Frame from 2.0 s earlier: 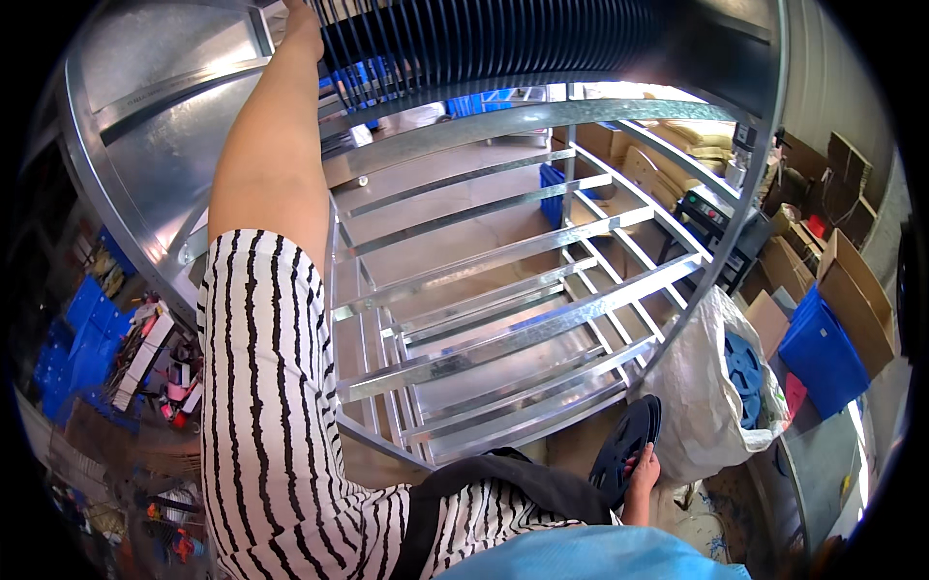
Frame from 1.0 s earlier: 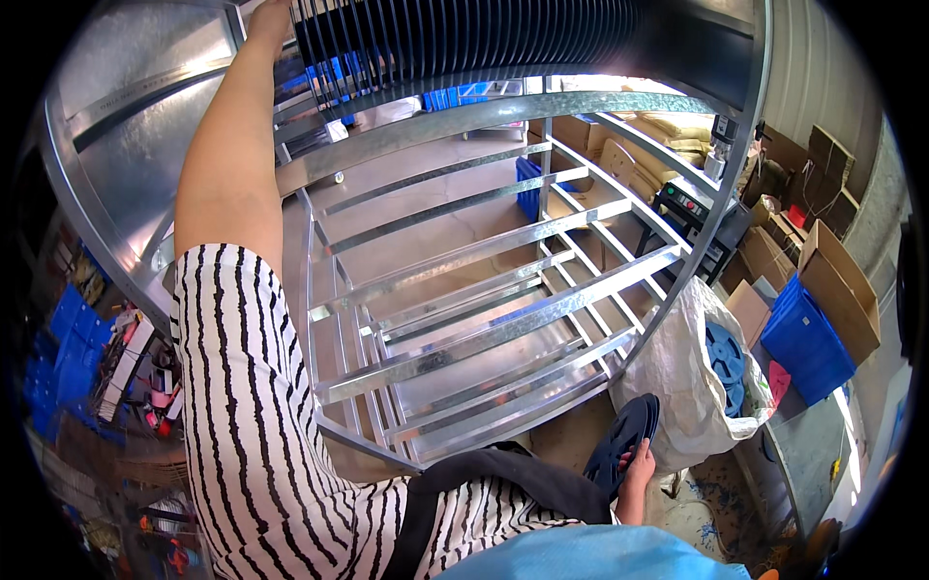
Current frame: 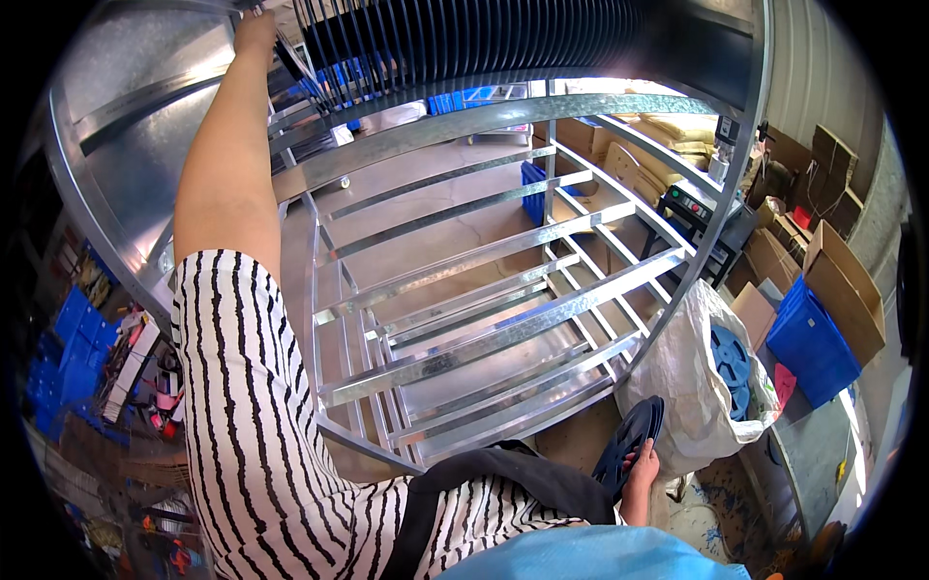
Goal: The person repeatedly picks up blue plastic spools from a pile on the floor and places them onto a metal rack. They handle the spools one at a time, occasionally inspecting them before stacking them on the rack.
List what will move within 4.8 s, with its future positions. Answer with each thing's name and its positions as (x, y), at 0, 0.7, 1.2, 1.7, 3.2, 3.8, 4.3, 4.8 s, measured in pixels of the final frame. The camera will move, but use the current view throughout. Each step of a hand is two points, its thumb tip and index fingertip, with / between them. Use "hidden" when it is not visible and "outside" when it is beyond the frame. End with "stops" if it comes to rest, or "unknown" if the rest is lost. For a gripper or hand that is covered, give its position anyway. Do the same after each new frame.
blue plastic spool: hidden (627, 451) (634, 447) (664, 413) (598, 443) (594, 446) (599, 448) (596, 430)
blue plastic spool: hidden (639, 454) (644, 452) (649, 425) (598, 452) (595, 457) (599, 458) (633, 455)
left hand: (265, 10)/(260, 8) (293, 14)/outside outside (483, 316)/(480, 249) (613, 450)/(607, 415) (611, 451)/(604, 425) (610, 447)/(603, 420) (594, 458)/(580, 420)

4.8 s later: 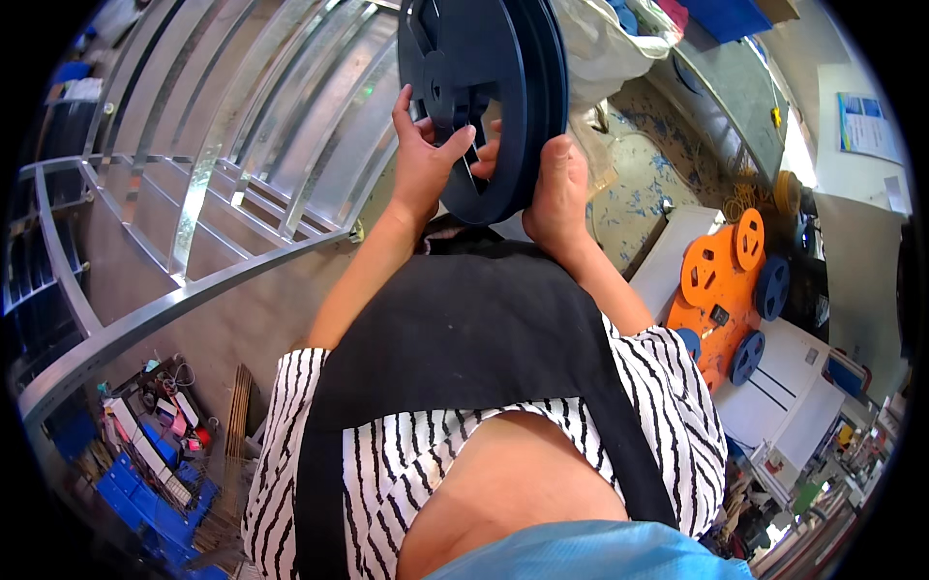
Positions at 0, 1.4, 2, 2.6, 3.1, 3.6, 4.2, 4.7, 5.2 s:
blue plastic spool: (443, 90) (356, 105) (351, 101) (415, 106) (477, 112) (494, 118) (503, 114) (453, 89) (336, 114)
blue plastic spool: (515, 96) (582, 93) (589, 90) (557, 63) (520, 37) (536, 36) (541, 30) (529, 146) (592, 91)
left hand: (468, 125)/(423, 92) (325, 149)/(389, 105) (328, 140)/(394, 107) (369, 132)/(449, 127) (426, 125)/(495, 131) (446, 128)/(511, 138) (452, 127)/(517, 137) (417, 112)/(473, 104) (325, 151)/(360, 121)
right hand: (566, 128)/(511, 121) (698, 151)/(656, 131) (704, 161)/(663, 140) (543, 73)/(538, 57) (479, 43)/(508, 23) (506, 36)/(522, 24) (511, 25)/(521, 19) (596, 87)/(572, 86) (679, 170)/(658, 146)

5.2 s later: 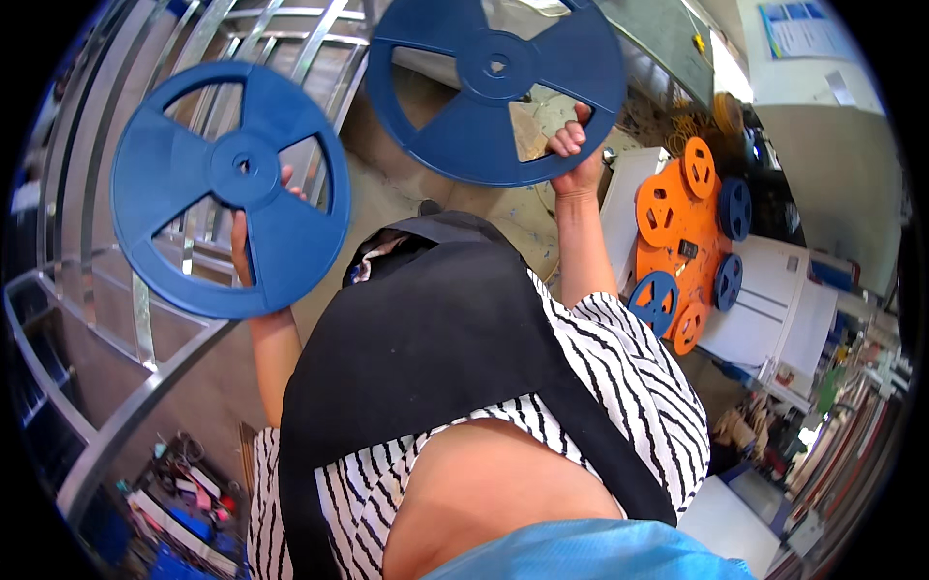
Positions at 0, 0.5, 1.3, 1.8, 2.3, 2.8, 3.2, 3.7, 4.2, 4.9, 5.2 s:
blue plastic spool: (242, 167) (247, 173) (235, 169) (287, 107) (216, 157) (166, 158) (50, 418) hidden hidden hidden hidden
blue plastic spool: (496, 67) (459, 56) (417, 52) (272, 131) (227, 167) (181, 168) (62, 436) hidden hidden hidden hidden
left hand: (240, 208)/(268, 166) (262, 208)/(255, 174) (270, 192)/(244, 173) (280, 163)/(310, 113) (207, 231)/(248, 149) (181, 253)/(221, 142) (127, 531)/(25, 343) unknown
right hand: (607, 124)/(578, 104) (576, 108)/(548, 91) (568, 83)/(519, 69) (257, 302)/(237, 235) (522, 48)/(496, 42) (461, 33)/(438, 32) (396, 62)/(381, 69) (340, 73)/(328, 80) (281, 71)/(273, 78) (257, 64)/(252, 72) (259, 63)/(253, 72)

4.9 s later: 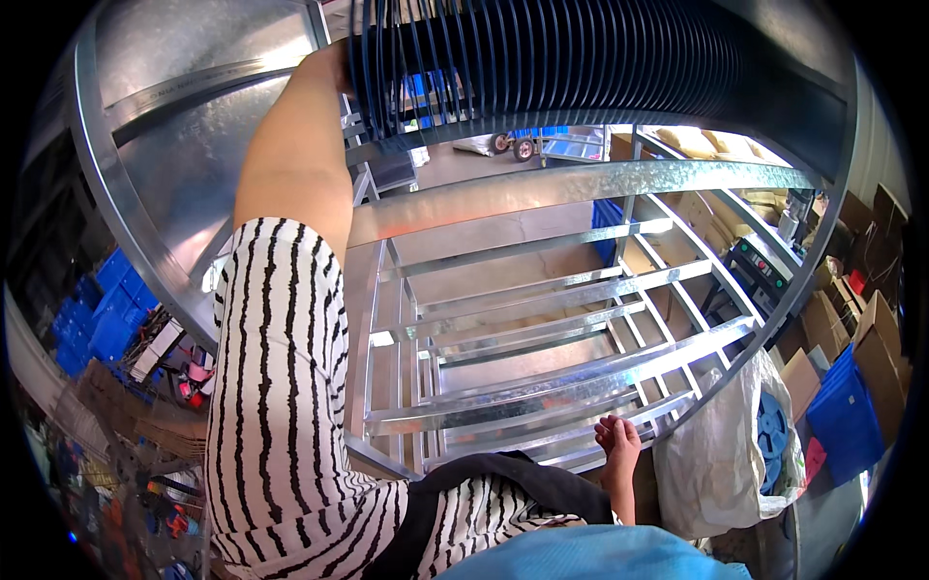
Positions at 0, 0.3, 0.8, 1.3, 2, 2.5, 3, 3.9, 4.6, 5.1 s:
blue plastic spool: (380, 70) (387, 68) (376, 67) (403, 69) (368, 78) hidden hidden hidden hidden hidden
blue plastic spool: (360, 70) (367, 69) (356, 68) (381, 71) (348, 79) hidden hidden hidden hidden hidden
blue plastic spool: (402, 65) (407, 65) (390, 88) (390, 88) (390, 88) hidden hidden hidden hidden hidden
left hand: (360, 22)/(373, 39) (368, 12)/(385, 27) outside outside outside unknown
right hand: (619, 420)/(611, 417) (621, 422)/(611, 419) (627, 451)/(618, 447) (630, 482)/(622, 478) (637, 493)/(630, 489) (597, 487)/(589, 486) (639, 573)/(635, 569) outside unknown

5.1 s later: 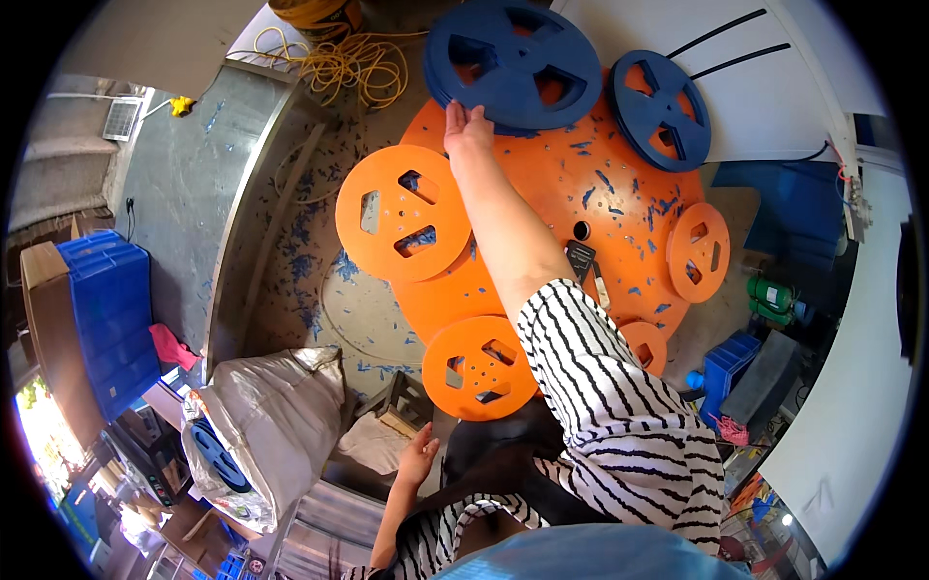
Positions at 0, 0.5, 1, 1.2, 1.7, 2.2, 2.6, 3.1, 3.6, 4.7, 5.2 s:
blue plastic spool: (515, 58) (507, 56) (502, 69) (506, 108) (494, 366) (495, 361) (494, 364) (488, 370) (462, 447) (445, 521) (445, 526)
stack of blue plastic spools: (505, 70) (505, 70) (500, 81) (504, 127) (497, 379) (503, 395) stops
small knife with pale handle: (599, 286) (599, 286) (599, 286) (599, 286) (599, 286) (599, 286) (604, 262) (598, 390) (566, 502) outside outside
left hand: (438, 441)/(428, 424) (428, 432)/(421, 418) (433, 442)/(427, 429) (433, 447)/(427, 433) (447, 479)/(439, 463) (447, 463)/(432, 448) (449, 411)/(406, 398) (447, 433)/(422, 421) (449, 515)/(422, 505) (391, 557)/(386, 546) (393, 560)/(389, 551)
right hand: (483, 105)/(473, 105) (543, 132)/(546, 102) (542, 153)/(531, 133) (544, 204)/(532, 184) (546, 393)/(545, 392) (591, 333)/(599, 313) (597, 262)/(608, 256) (600, 360)/(595, 357) (565, 480)/(557, 473) outside/(503, 576) outside/(505, 576)

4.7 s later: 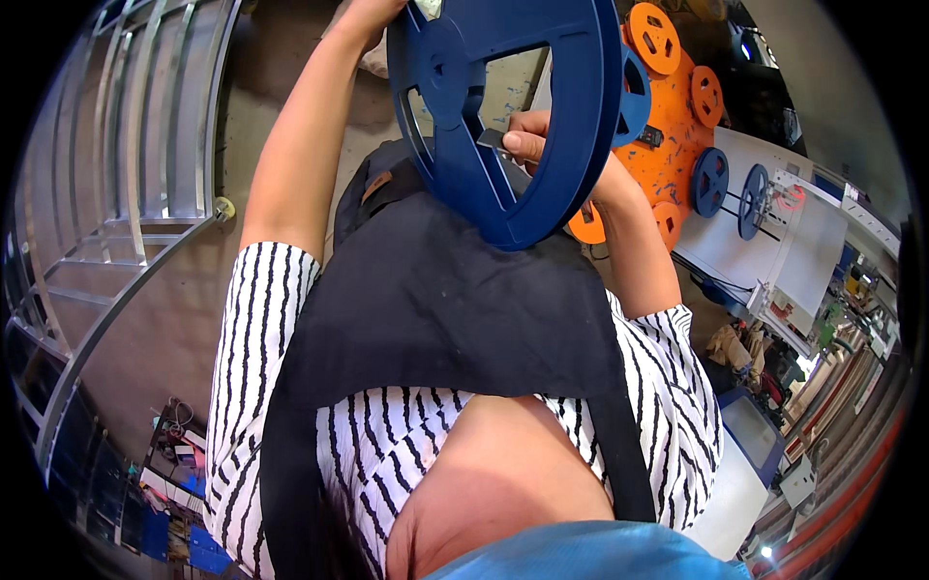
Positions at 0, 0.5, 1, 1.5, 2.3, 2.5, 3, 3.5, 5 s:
blue plastic spool: (447, 70) (446, 70) outside (471, 8) (449, 28) (445, 26) (450, 27) (456, 10) (453, 50)
small knife with pale handle: (501, 141) (508, 144) (559, 120) (578, 109) (609, 93) (612, 91) (615, 91) (653, 62) (504, 119)
left hand: outside outside outside (379, 9)/(382, 19) (488, 84)/(493, 91) (486, 84)/(490, 93) (489, 89)/(499, 95) (471, 62)/outside (485, 98)/(499, 74)
right hand: (503, 133)/(529, 161) (512, 138)/(534, 162) (552, 94)/(546, 105) (631, 86)/(630, 60) (578, 84)/(591, 84) (579, 84)/(594, 87) (583, 83)/(599, 90) (627, 46)/(628, 57) (506, 125)/(519, 130)

